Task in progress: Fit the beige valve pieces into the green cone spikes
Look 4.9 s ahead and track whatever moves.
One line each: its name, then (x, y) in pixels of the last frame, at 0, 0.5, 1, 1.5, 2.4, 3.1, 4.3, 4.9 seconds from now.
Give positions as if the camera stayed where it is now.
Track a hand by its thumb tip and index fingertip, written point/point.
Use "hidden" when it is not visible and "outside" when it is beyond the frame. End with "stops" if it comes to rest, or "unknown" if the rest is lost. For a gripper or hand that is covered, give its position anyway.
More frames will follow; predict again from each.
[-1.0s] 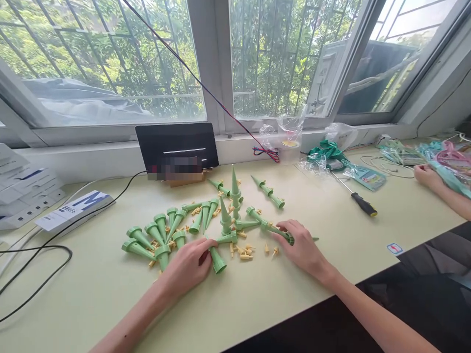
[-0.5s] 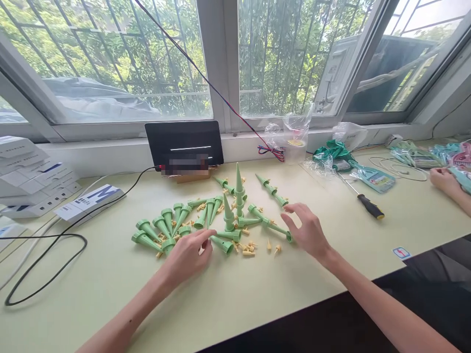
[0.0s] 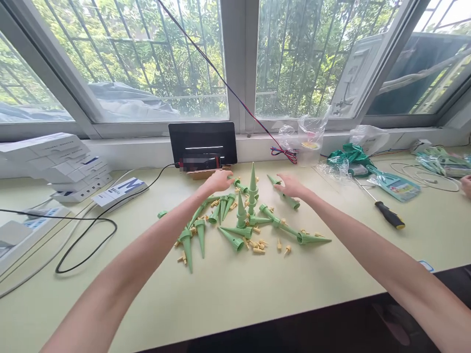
green cone spike: (240, 185) (245, 190) (250, 192) (245, 197) hidden hidden hidden hidden
green cone spike: (276, 183) (273, 188) (269, 196) (268, 199) (268, 199) (268, 199) hidden hidden
green cone spike: (291, 201) (292, 208) (284, 204) (300, 220) stops
green cone spike: (286, 227) (286, 227) (286, 227) (286, 227) (296, 248) (322, 251) (283, 225) (283, 225)
green cone spike: (312, 238) (312, 238) (312, 238) (312, 238) (320, 262) (355, 268) (282, 209) (278, 205)
left hand: (234, 180)/(233, 176) (245, 188)/(240, 187) (250, 193)/(244, 196) (240, 191)/(237, 196) (277, 239)/(287, 241) (302, 238)/(314, 238) (279, 223)/(270, 220) (232, 231)/(234, 230)
right hand: (275, 185)/(276, 175) (278, 197)/(272, 186) (280, 204)/(273, 194) (294, 213)/(287, 202) (315, 260)/(316, 253) (351, 267)/(368, 270) (276, 197)/(282, 198) (315, 235)/(315, 237)

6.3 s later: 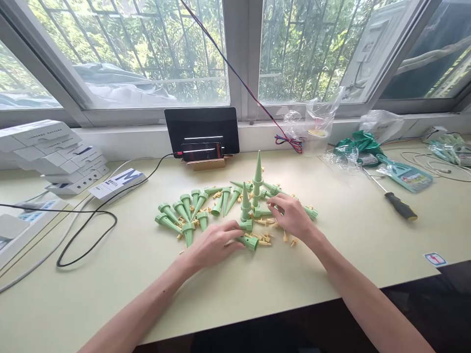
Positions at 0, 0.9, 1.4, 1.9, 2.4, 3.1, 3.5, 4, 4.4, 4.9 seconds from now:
green cone spike: (247, 241) (227, 224) (228, 224) (223, 223) (228, 231) (230, 228) (224, 230) (231, 233) stops
beige valve piece: hidden (250, 237) (249, 235) (250, 223) (250, 219) (245, 222) stops
left hand: (244, 243)/(245, 239) (234, 222)/(235, 222) (237, 225)/(237, 227) (233, 222)/(228, 211) (238, 227)/(239, 209) (238, 228)/(238, 207) (233, 217)/(234, 209) (236, 221)/(238, 213) stops
right hand: (271, 206)/(265, 207) (250, 238)/(249, 242) (250, 236)/(251, 242) (251, 228)/(253, 229) (254, 220)/(253, 220) (250, 224)/(250, 223) (251, 220)/(250, 220) (250, 223)/(249, 222) (250, 223)/(249, 223) (251, 223)/(249, 226)

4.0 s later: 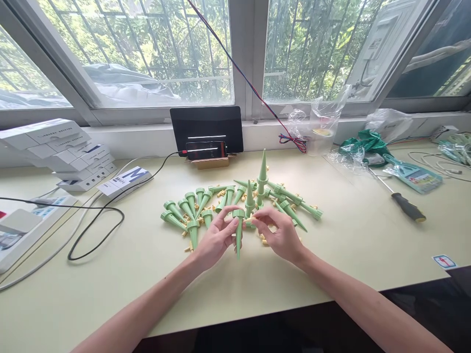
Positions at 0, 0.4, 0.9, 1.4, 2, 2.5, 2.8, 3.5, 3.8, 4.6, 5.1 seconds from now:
left hand: (240, 219)/(242, 211) (242, 220)/(243, 213) (242, 220)/(242, 213) (244, 225)/(243, 216) (243, 228)/(244, 218) (244, 227)/(244, 218) (242, 221)/(242, 214) (240, 220)/(239, 219) (242, 223)/(242, 220) (240, 218)/(239, 220) (239, 218)/(238, 221)

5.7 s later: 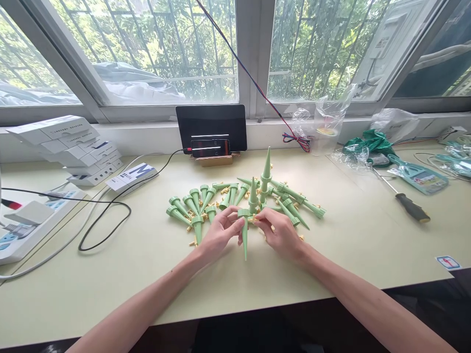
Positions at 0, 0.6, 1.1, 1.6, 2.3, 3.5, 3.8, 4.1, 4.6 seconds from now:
left hand: (246, 220)/(246, 218) (248, 222)/(247, 217) (250, 227)/(249, 222) (247, 219)/(245, 218) (244, 216)/(242, 216) (252, 230)/(254, 226) (252, 233)/(253, 227) (252, 224)/(251, 223) (243, 215)/(242, 219)
right hand: (257, 221)/(259, 227) (258, 221)/(258, 228) (259, 220)/(267, 234) (256, 218)/(256, 228) (251, 225)/(252, 223) (257, 217)/(267, 236) (257, 217)/(266, 236) (258, 214)/(265, 231) (257, 217)/(250, 217)

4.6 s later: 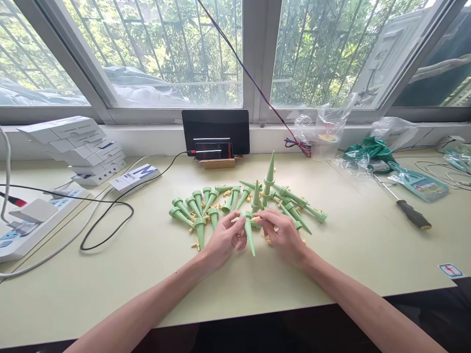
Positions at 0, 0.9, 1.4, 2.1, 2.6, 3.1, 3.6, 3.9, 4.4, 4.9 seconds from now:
green cone spike: (248, 230) (251, 234) (251, 233) (242, 230) (245, 246) stops
beige valve piece: (256, 220) (257, 226) (256, 225) (251, 223) (253, 240) stops
left hand: (247, 217)/(244, 221) (253, 226)/(250, 226) (253, 226)/(251, 224) (249, 220)/(245, 216) (250, 234)/(246, 235) (247, 228)/(246, 233) (249, 229)/(249, 234) (253, 234)/(252, 235) (252, 233)/(251, 233) (248, 228)/(248, 238)
right hand: (260, 220)/(253, 219) (259, 222)/(263, 235) (258, 221)/(264, 235) (262, 216)/(265, 232) (266, 215)/(271, 225) (264, 233)/(268, 234) (264, 227)/(269, 231) (260, 219)/(263, 226) (254, 227)/(258, 233) (254, 230)/(256, 231)

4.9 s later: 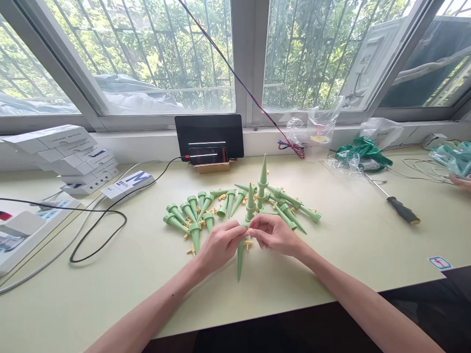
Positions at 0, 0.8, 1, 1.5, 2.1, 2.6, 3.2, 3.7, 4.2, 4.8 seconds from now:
green cone spike: (241, 253) (240, 251) (243, 250) (243, 250) (238, 238) (238, 237) (239, 237) stops
beige valve piece: (249, 244) (249, 244) (250, 241) (250, 239) (248, 229) stops
left hand: (244, 232)/(244, 241) (248, 236)/(245, 236) (247, 236)/(241, 235) (244, 234)/(240, 236) (242, 226)/(238, 229) (242, 225)/(239, 227) (242, 225)/(238, 227) (242, 226)/(237, 228) (242, 225)/(237, 229) (246, 230)/(244, 228)
right hand: (249, 233)/(251, 234) (259, 216)/(259, 219) (259, 215)/(259, 218) (256, 219)/(256, 220) (253, 225)/(252, 225) (254, 224)/(254, 227) (252, 227)/(253, 229) (251, 229)/(252, 229) stops

